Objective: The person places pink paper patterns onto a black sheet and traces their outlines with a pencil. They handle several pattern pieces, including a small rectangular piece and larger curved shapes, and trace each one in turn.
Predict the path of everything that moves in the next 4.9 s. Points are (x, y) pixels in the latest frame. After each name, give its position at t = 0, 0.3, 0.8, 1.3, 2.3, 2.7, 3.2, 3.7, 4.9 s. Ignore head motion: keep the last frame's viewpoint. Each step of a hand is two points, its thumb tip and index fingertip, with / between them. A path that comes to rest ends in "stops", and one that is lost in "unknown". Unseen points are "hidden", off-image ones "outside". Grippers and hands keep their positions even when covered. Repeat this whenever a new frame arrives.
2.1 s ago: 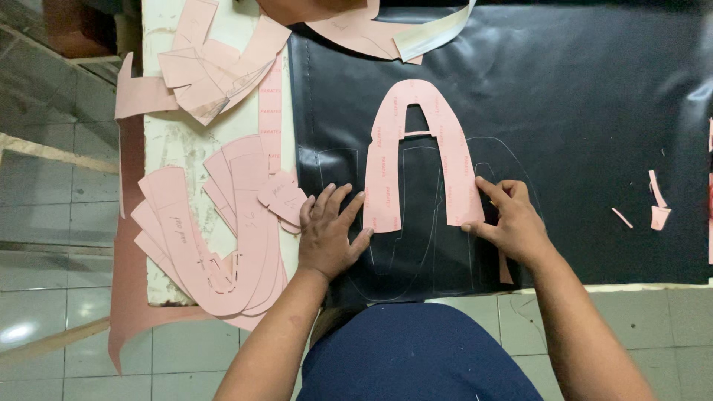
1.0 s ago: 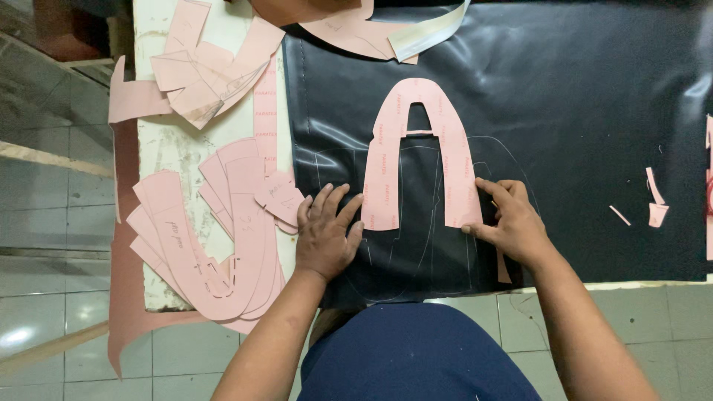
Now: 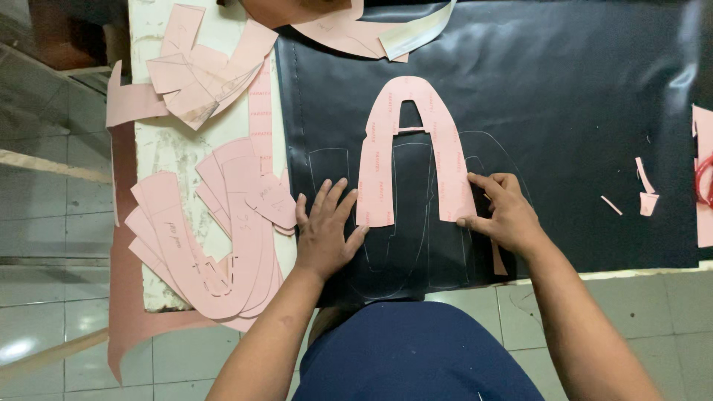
left hand: (365, 229)/(354, 193) (365, 226)/(354, 192) (360, 224)/(354, 195) (360, 224)/(355, 194) (359, 222)/(356, 195) (357, 221)/(357, 195) (345, 219)/(354, 197) (356, 221)/(358, 201) (362, 221)/(366, 198)
right hand: (457, 223)/(470, 174) (459, 224)/(473, 176) (462, 219)/(471, 175) (465, 217)/(472, 177) (469, 212)/(474, 176) (469, 212)/(476, 176) (469, 211)/(475, 174) (465, 225)/(475, 175) (462, 224)/(476, 173)

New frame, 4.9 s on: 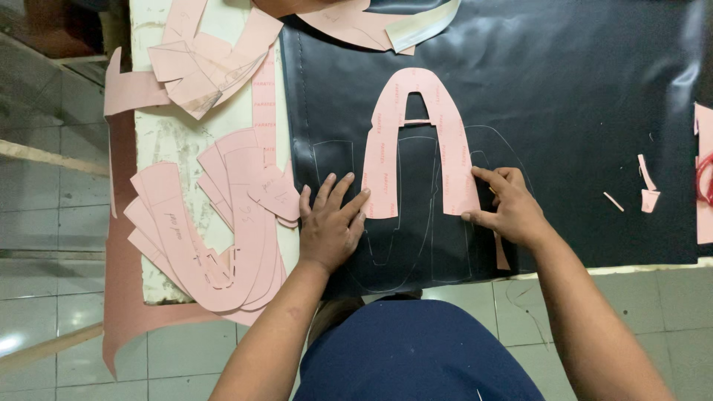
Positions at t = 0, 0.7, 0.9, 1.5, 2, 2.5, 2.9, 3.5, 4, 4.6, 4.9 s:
left hand: (362, 216)/(367, 193) (359, 217)/(364, 191) (349, 213)/(354, 188) (351, 215)/(358, 193) (364, 218)/(361, 196) (347, 214)/(339, 181) (333, 210)/(329, 181) (330, 208)/(326, 180) (333, 204)/(322, 177) stops
right hand: (462, 220)/(476, 170) (463, 216)/(477, 170) (463, 216)/(477, 171) (465, 212)/(474, 171) (466, 212)/(476, 175) (559, 159)/(565, 152) (559, 154)/(571, 152) stops

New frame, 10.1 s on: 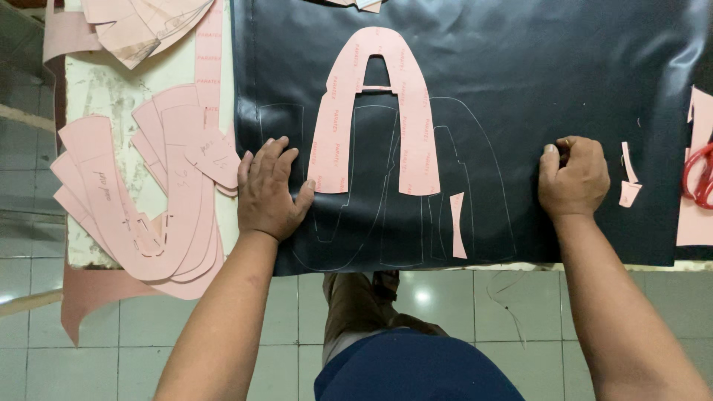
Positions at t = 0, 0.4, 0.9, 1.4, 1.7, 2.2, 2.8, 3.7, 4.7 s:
large A-shaped pink paper pattern: (377, 88) (377, 88) (377, 88) (377, 88) (377, 88) (377, 88) (377, 88) (377, 88) (602, 15)
left hand: (311, 182)/(294, 152) (311, 182)/(294, 151) (311, 184)/(294, 152) (312, 183)/(295, 151) (312, 182)/(295, 151) (312, 183)/(295, 151) (312, 182)/(295, 151) (330, 200)/(314, 162) (337, 207)/(337, 194)
right hand: (549, 142)/(559, 141) (550, 142)/(561, 139) (552, 141)/(564, 139) (551, 140)/(562, 138) (551, 142)/(562, 140) (552, 143)/(562, 141) (551, 143)/(562, 141) (535, 151)/(557, 136) (590, 127)/(589, 132)

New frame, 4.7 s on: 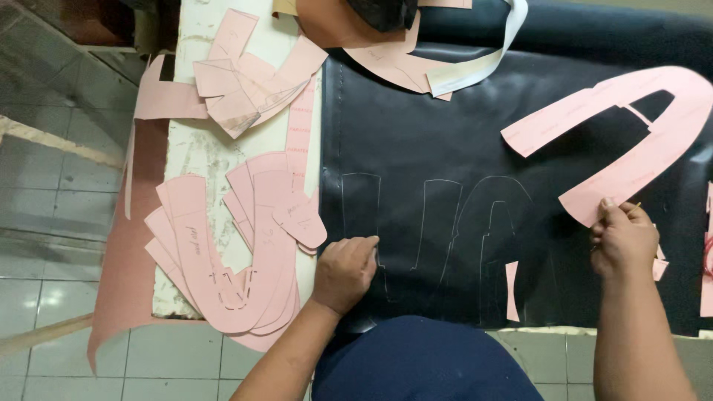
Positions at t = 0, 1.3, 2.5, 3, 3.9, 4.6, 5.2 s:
large A-shaped pink paper pattern: (633, 116) (611, 127) stops
small tongue-shaped pink paper pattern: (300, 219) (326, 242) (396, 228) stops
left hand: (374, 253)/(375, 240) (303, 227)/(303, 206) (376, 246)/(370, 210) (378, 249)/(372, 211) (377, 251)/(371, 216) (378, 251)/(374, 221) (378, 250)/(374, 221)
right hand: (605, 193)/(604, 198) (396, 286)/(395, 259) (410, 238)/(416, 210) (412, 243)/(415, 211) (407, 246)/(412, 215) stops

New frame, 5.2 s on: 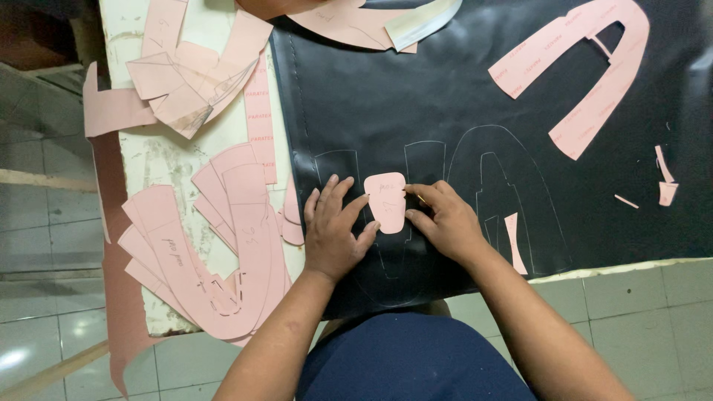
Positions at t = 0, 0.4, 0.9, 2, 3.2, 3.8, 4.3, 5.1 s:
right hand: (409, 215)/(408, 188) (408, 214)/(407, 186) (409, 213)/(408, 187) (410, 215)/(408, 188) (410, 215)/(408, 190) (401, 233)/(407, 188) (400, 229)/(407, 186) (405, 227)/(408, 189)

